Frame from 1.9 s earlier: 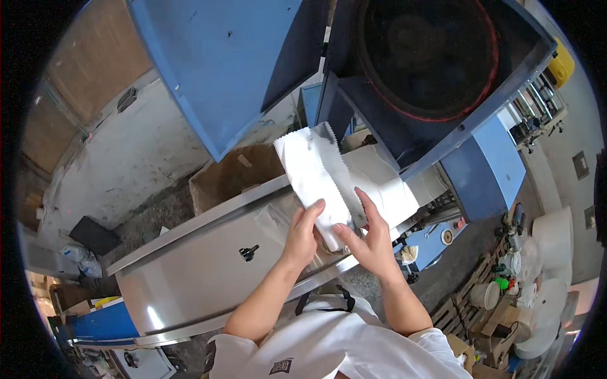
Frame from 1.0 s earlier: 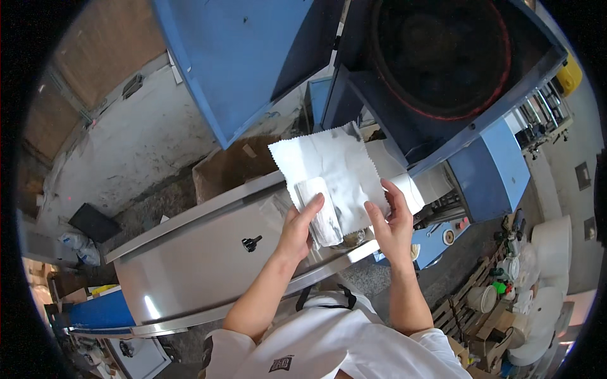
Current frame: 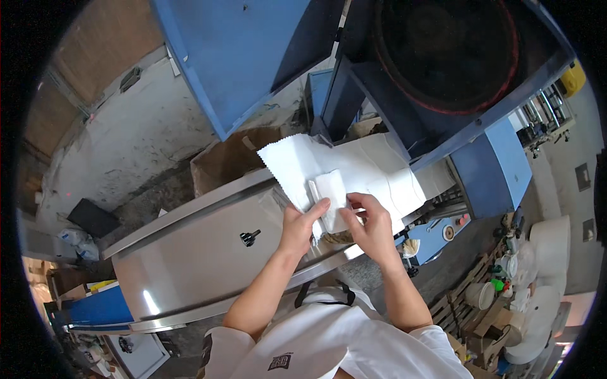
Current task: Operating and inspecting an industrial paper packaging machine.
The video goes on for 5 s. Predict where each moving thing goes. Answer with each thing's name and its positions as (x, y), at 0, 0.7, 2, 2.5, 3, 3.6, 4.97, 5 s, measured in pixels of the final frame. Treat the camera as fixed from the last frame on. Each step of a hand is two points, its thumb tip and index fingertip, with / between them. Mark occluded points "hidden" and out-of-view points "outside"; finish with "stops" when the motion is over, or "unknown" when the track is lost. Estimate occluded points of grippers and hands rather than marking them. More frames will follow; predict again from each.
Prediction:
white cloth with zigzag edges: (311, 172) (306, 172) (275, 183) (271, 182) (293, 186) (296, 195) (285, 183) (285, 183)
stack of small white packets: (329, 200) (331, 201) (322, 210) (321, 206) (354, 198) (365, 197) (332, 213) (332, 212)
white packet with yellow ring stain: hidden (339, 198) (329, 149) (210, 168) hidden hidden hidden hidden
left hand: (329, 201)/(326, 188) (335, 204)/(332, 192) (316, 204)/(315, 193) (319, 204)/(315, 194) (313, 201)/(317, 195) (287, 218)/(277, 209) (332, 214)/(328, 202) (332, 212)/(328, 201)
right hand: (348, 213)/(356, 195) (353, 207)/(356, 201) (353, 145)/(345, 148) (333, 206)/(342, 191) (359, 200)/(354, 193) (373, 199)/(361, 193) (324, 243)/(332, 197) (325, 242)/(332, 197)

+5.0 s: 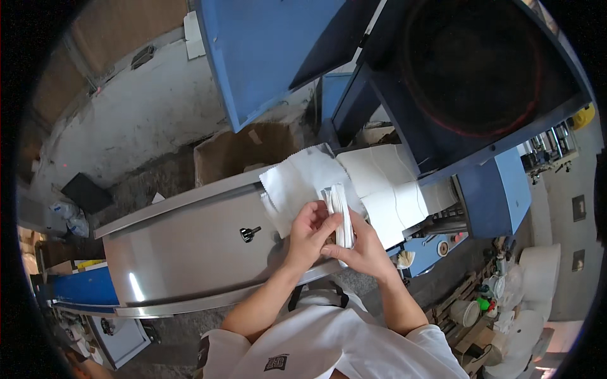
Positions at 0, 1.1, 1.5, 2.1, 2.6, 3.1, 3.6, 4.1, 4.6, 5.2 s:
white cloth with zigzag edges: (305, 184) (305, 184) (305, 184) (305, 184) (305, 184) (305, 184) (305, 184) (292, 185) (293, 190) (297, 191)
stack of small white packets: (340, 216) (340, 217) (341, 209) (337, 210) (324, 212) (351, 228) (375, 227) (333, 212) (312, 210) (305, 213)
left hand: (339, 216)/(335, 205) (328, 197)/(335, 196) (329, 208)/(339, 201) (330, 205)/(335, 198) (313, 200)/(322, 196) (351, 226)/(350, 214) (294, 232)/(294, 231) (306, 232)/(306, 231) (303, 222)/(306, 222) (300, 222)/(304, 223)
right hand: (330, 246)/(341, 201) (362, 224)/(357, 215) (365, 215)/(362, 205) (360, 227)/(359, 213) (347, 231)/(345, 223) (361, 241)/(361, 231) (381, 239)/(379, 236) (342, 227)/(346, 221) (329, 223)/(329, 211) (323, 234)/(319, 217)

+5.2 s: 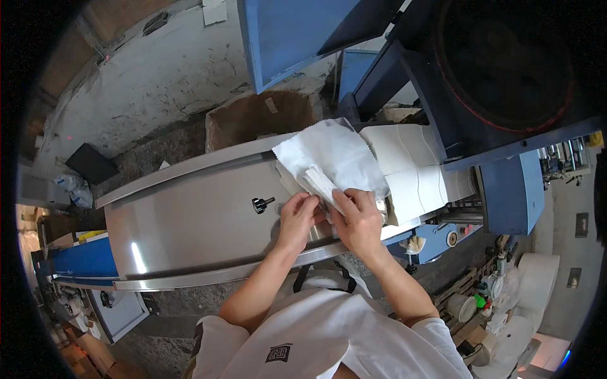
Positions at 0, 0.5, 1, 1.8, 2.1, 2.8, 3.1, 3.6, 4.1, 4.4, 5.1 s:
white cloth with zigzag edges: (334, 159) (337, 157) (347, 159) (315, 155) (340, 143) (348, 144) (354, 146) (354, 163) (428, 219) (444, 229) (431, 217)
left hand: (316, 197)/(321, 198) (318, 190)/(321, 189) (318, 187)/(320, 184) (322, 174)/(322, 164) (325, 179)/(333, 171) (352, 182)/(344, 170) (343, 183)/(350, 171) (342, 179)/(346, 183) (372, 243)/(370, 232) (367, 256)/(371, 233) (359, 214)/(370, 195)
right hand: (341, 211)/(339, 193) (335, 221)/(335, 202) (374, 184)/(385, 168) (327, 214)/(330, 199) (361, 196)/(369, 179) (363, 192)/(366, 189) (359, 207)/(351, 188) (358, 212)/(365, 182) (392, 159)/(393, 147) (383, 165)/(382, 154) (396, 197)/(387, 168)

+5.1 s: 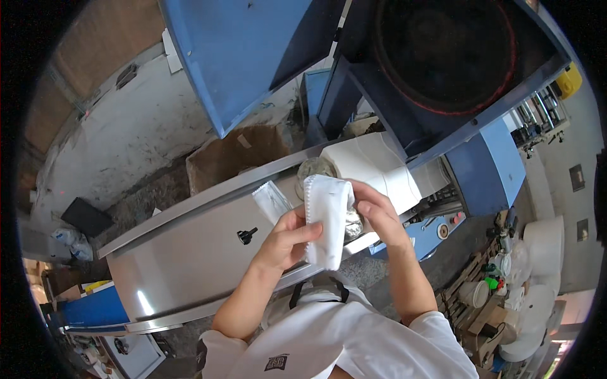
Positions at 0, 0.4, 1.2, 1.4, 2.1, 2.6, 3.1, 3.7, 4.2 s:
white cloth with zigzag edges: (327, 220) (341, 207) (315, 192) (317, 191) (322, 194) (313, 183) (313, 191) (306, 179) (306, 185)
left hand: (324, 229)/(334, 210) (334, 238)/(338, 217) (307, 187)/(316, 183) (304, 188)/(316, 181) (320, 209)/(327, 200) (326, 207)/(327, 199) (329, 207)/(328, 202) (322, 202)/(320, 197) (316, 190)/(318, 189)
right hand: (357, 206)/(346, 182) (358, 195)/(345, 196) (328, 216)/(336, 195) (327, 226)/(333, 207) (343, 229)/(338, 204) (334, 225)/(345, 196) (345, 217)/(344, 199) (336, 221)/(330, 198) (343, 228)/(344, 205)

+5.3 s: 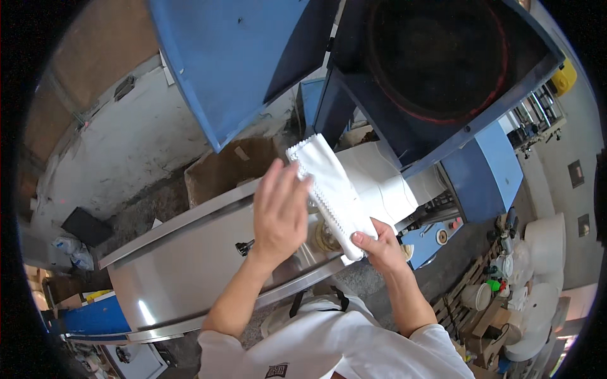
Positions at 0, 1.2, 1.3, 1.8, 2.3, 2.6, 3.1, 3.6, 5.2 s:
white cloth with zigzag edges: (332, 194) (346, 210) (346, 212) (347, 234) (352, 249) (359, 231) (383, 235) (392, 217) (400, 214)
left hand: (298, 196)/(299, 171) (337, 231)/(362, 211) (340, 233)/(362, 213) (335, 250)/(346, 213) (350, 264)/(349, 248) (353, 249)/(355, 229) (372, 243)/(379, 224) (385, 218)/(383, 205) (387, 225)/(387, 201)
right hand: (355, 236)/(350, 224) (355, 230)/(347, 218) (360, 226)/(349, 217) (368, 215)/(345, 220) (356, 246)/(356, 212) (373, 219)/(373, 213) (408, 228)/(398, 222) (405, 222)/(406, 210) (395, 230)/(402, 214)

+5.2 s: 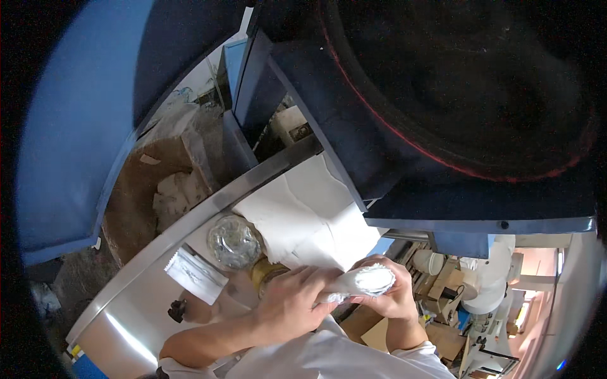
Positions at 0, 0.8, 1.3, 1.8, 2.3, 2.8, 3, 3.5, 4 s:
white cloth with zigzag edges: (360, 282) (346, 302) (326, 321) (277, 326) (250, 333) (228, 335) (222, 341) (213, 346) (210, 343)
left hand: (343, 300)/(342, 270) (343, 328)/(334, 305) (327, 344)/(311, 324) (284, 341)/(275, 326) (257, 342)/(240, 328) (236, 341)/(221, 329) (232, 347)/(213, 335) (224, 351)/(202, 338) (221, 349)/(198, 338)
right hand: (354, 302)/(362, 277) (353, 315)/(351, 292) (332, 333)/(331, 310) (336, 346)/(333, 331) (371, 311)/(371, 305) (349, 312)/(350, 309) (346, 298)/(346, 292) (358, 280)/(364, 266) (408, 236)/(410, 229)

